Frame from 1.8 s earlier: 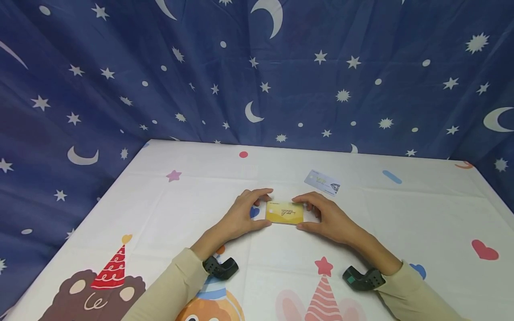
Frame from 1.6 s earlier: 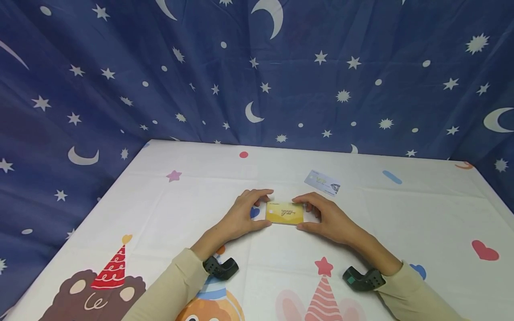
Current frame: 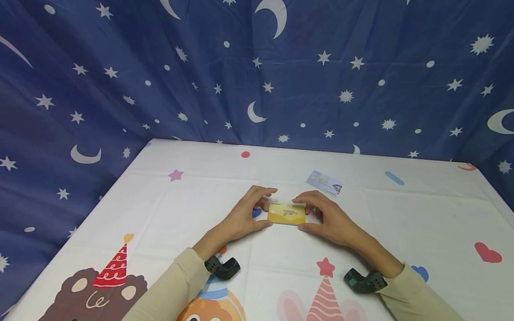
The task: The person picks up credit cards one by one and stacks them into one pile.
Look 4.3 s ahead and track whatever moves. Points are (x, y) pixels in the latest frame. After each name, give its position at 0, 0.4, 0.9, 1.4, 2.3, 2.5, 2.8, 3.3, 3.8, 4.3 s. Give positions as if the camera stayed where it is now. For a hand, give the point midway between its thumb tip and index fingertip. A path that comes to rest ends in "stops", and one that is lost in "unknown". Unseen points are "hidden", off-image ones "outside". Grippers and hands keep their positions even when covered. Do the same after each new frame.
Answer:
left hand: (274, 207) (274, 208) (274, 208) (275, 207) (295, 182) (298, 183) (300, 182) (301, 179) stops
right hand: (296, 215) (295, 216) (296, 216) (297, 212) (334, 191) (337, 190) (336, 187) (331, 186) (324, 187) (324, 187)

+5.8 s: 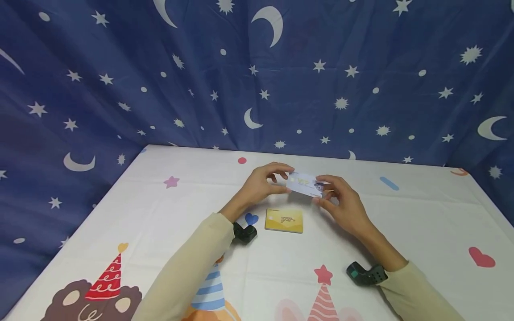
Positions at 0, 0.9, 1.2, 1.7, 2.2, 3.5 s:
pale blue credit card: (305, 185) (291, 201) (288, 206) (286, 212) (286, 216) (285, 220)
left hand: (291, 180) (276, 198) (273, 203) (272, 210) (274, 214) (274, 219)
right hand: (315, 190) (303, 205) (299, 211) (296, 217) (295, 221) (295, 225)

